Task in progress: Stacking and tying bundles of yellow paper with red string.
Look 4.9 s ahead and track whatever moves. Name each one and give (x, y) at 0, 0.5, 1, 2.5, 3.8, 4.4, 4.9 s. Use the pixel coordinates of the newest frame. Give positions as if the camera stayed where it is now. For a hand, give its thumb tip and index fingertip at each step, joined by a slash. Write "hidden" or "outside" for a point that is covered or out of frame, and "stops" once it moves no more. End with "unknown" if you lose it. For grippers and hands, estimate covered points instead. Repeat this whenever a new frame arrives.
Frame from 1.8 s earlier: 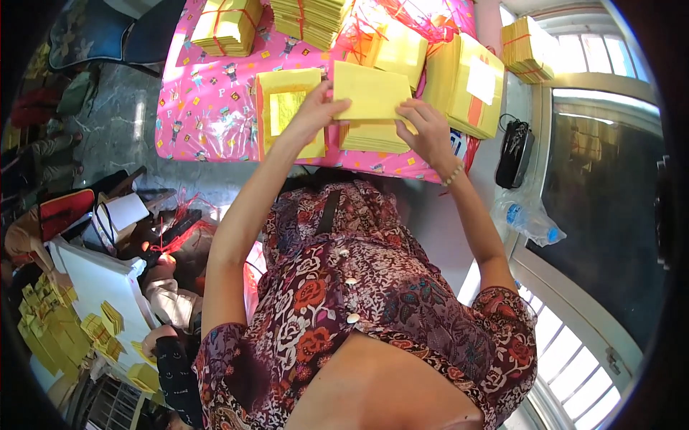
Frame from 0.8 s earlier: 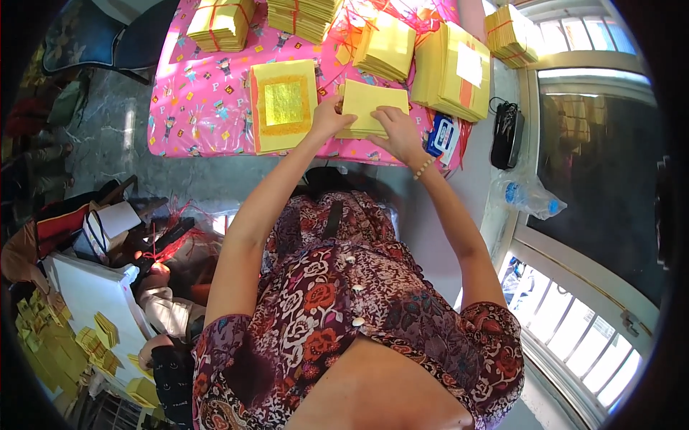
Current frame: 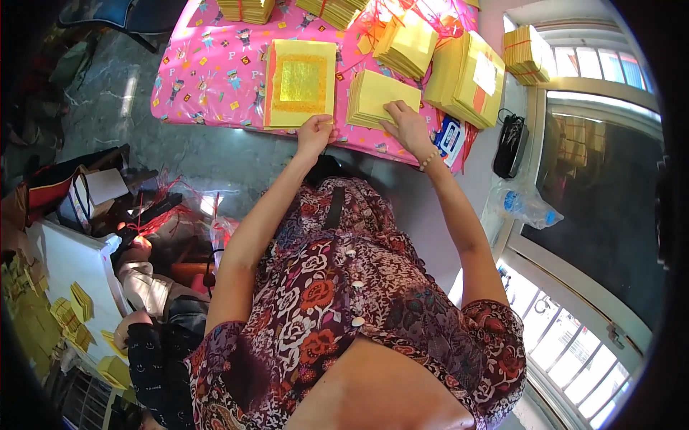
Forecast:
left hand: (330, 122)/(331, 117) (337, 128)/(341, 122) (349, 120)/(354, 115) (341, 138)/(345, 131) (349, 162)/(354, 133) (344, 163)/(350, 128) (343, 161)/(351, 127)

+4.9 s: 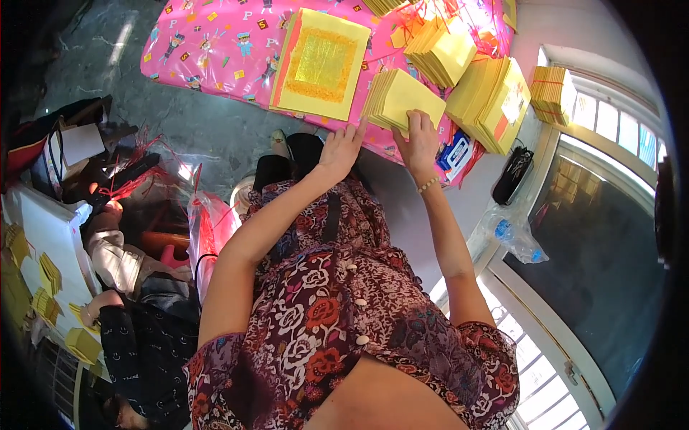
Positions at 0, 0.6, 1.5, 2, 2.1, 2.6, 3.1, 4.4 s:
stack of folded yellow paper: (405, 101) (405, 101) (405, 101) (407, 97) (406, 98) (411, 96) (377, 109) (377, 114)
thin stack of folded yellow paper: hidden hidden hidden hidden hidden hidden (278, 83) (264, 83)
thick stack of folded yellow paper: (441, 54) (441, 54) (441, 54) (441, 54) (441, 54) (441, 54) (441, 54) (435, 34)
left hand: (346, 150)/(363, 116) (349, 143)/(362, 113) (348, 141)/(359, 113) (389, 112)/(370, 98) (389, 96)/(369, 85) (362, 98)/(356, 75) (241, 99)/(234, 83) (378, 34)/(390, 31)
right hand: (397, 130)/(410, 115) (396, 127)/(408, 115) (394, 126)/(404, 113) (398, 120)/(406, 111) (396, 119)/(405, 110) (422, 132)/(445, 117) (397, 128)/(399, 122) (415, 63)/(449, 34)

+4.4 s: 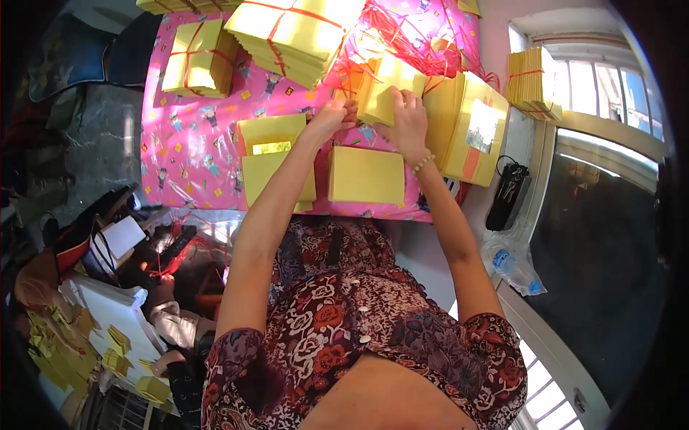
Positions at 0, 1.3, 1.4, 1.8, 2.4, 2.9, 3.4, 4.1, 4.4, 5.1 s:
thick stack of folded yellow paper: (390, 91) (404, 93) (396, 95) (399, 99) (377, 124) (379, 146) (384, 152) (390, 162) (395, 161) (392, 153)
left hand: (346, 112)/(356, 104) (401, 102)/(375, 89) (394, 104)/(369, 90) (395, 116)/(370, 97) (357, 144)/(367, 134) (372, 173)/(365, 125) (374, 200)/(374, 137) (396, 212)/(376, 124) (391, 203)/(374, 134) (391, 198)/(372, 136)
right hand: (379, 125)/(393, 90) (402, 87)/(419, 64) (392, 68)/(404, 48) (398, 35)/(399, 37) (452, 38)/(458, 40) (403, 157)/(421, 131) (390, 198)/(434, 159) (382, 203)/(436, 171) unknown

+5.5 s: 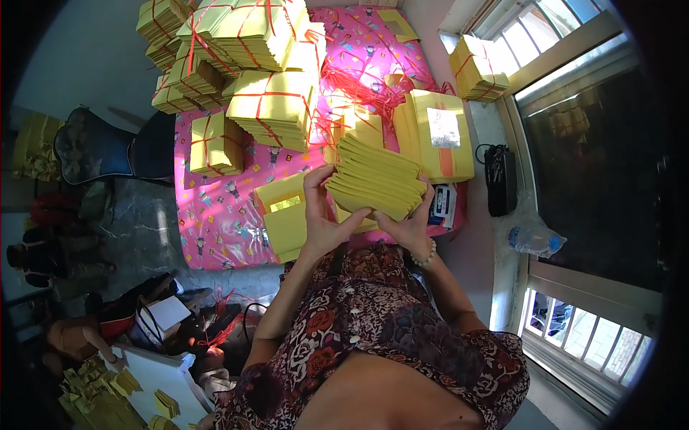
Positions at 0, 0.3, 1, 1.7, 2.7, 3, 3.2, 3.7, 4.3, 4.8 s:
thick stack of folded yellow paper: (376, 178) (369, 192) (351, 210) (368, 191) (364, 200) (366, 204) stops
left hand: (368, 210)/(331, 165) (356, 210)/(335, 153) (359, 204)/(363, 184) (346, 172)/(345, 168) (350, 191)/(335, 177) (348, 221)/(335, 215) (367, 231)/(365, 227) (356, 220)/(343, 208) (346, 210)/(334, 200) (340, 209)/(334, 203)
right hand: (375, 213)/(413, 174) (376, 203)/(400, 169) (381, 193)/(379, 169) (383, 166)/(377, 166) (367, 188)/(367, 166) (368, 199)/(362, 194) (368, 201)/(362, 195) (372, 209)/(367, 204) stops

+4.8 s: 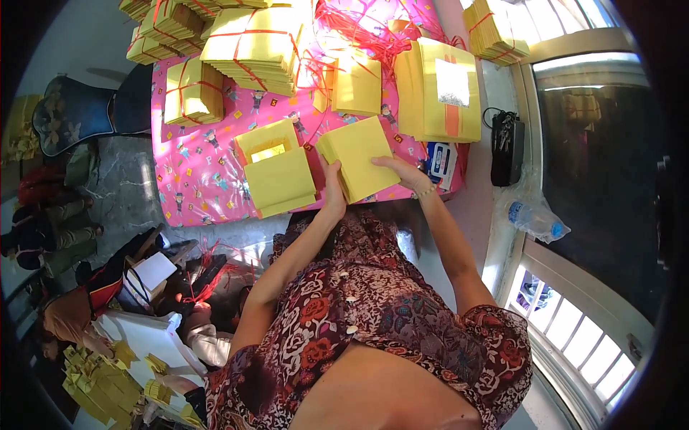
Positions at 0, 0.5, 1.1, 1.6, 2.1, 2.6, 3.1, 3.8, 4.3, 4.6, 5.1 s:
thick stack of folded yellow paper: (358, 159) (357, 163) (357, 171) (357, 178) (356, 175) (340, 165) (328, 161) (337, 160) (347, 163) (349, 163) (357, 168)
left hand: (333, 161)/(326, 152) (342, 159)/(325, 149) (347, 163)/(338, 153) (349, 175)/(334, 163) (347, 169)/(322, 149) (324, 108)/(328, 119) (322, 122)/(324, 130) (271, 130)/(284, 131) (315, 157)/(340, 156) (316, 159)/(342, 156) (301, 168)/(314, 161)
right hand: (374, 159)/(365, 159) (367, 158)/(359, 155) (369, 149)/(356, 157) (373, 159)/(364, 149) (388, 157)/(380, 144) (387, 185)/(369, 178) (372, 179)/(349, 162) (389, 148)/(375, 147) (366, 149)/(348, 149) (370, 149)/(354, 151) (351, 57)/(363, 56)

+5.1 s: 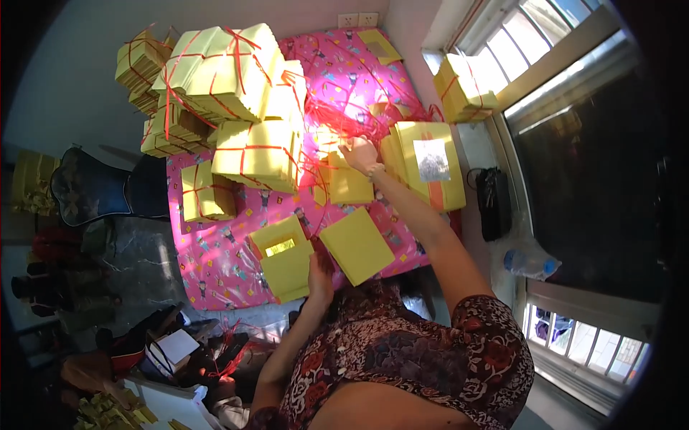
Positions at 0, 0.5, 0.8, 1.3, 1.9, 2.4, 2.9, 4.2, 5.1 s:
red string: (342, 143) (321, 193) (335, 229) (348, 229) (355, 244) (356, 250) (357, 252) (377, 251) (358, 213)
left hand: (311, 253)/(322, 245) (298, 238)/(298, 226) (295, 215)/(309, 204) (303, 227)/(315, 219) (309, 262)/(317, 255) (317, 263)/(324, 260) (327, 256)/(334, 253) (339, 257)/(347, 250) (347, 251)/(352, 244)
right hand: (339, 148)/(350, 145) (335, 157)/(338, 156) (353, 233)/(352, 225) (374, 210)/(363, 215) (385, 221)/(383, 225) (379, 225)/(378, 230) (368, 229)/(369, 235) (388, 219)/(379, 226) (367, 204)/(363, 208)

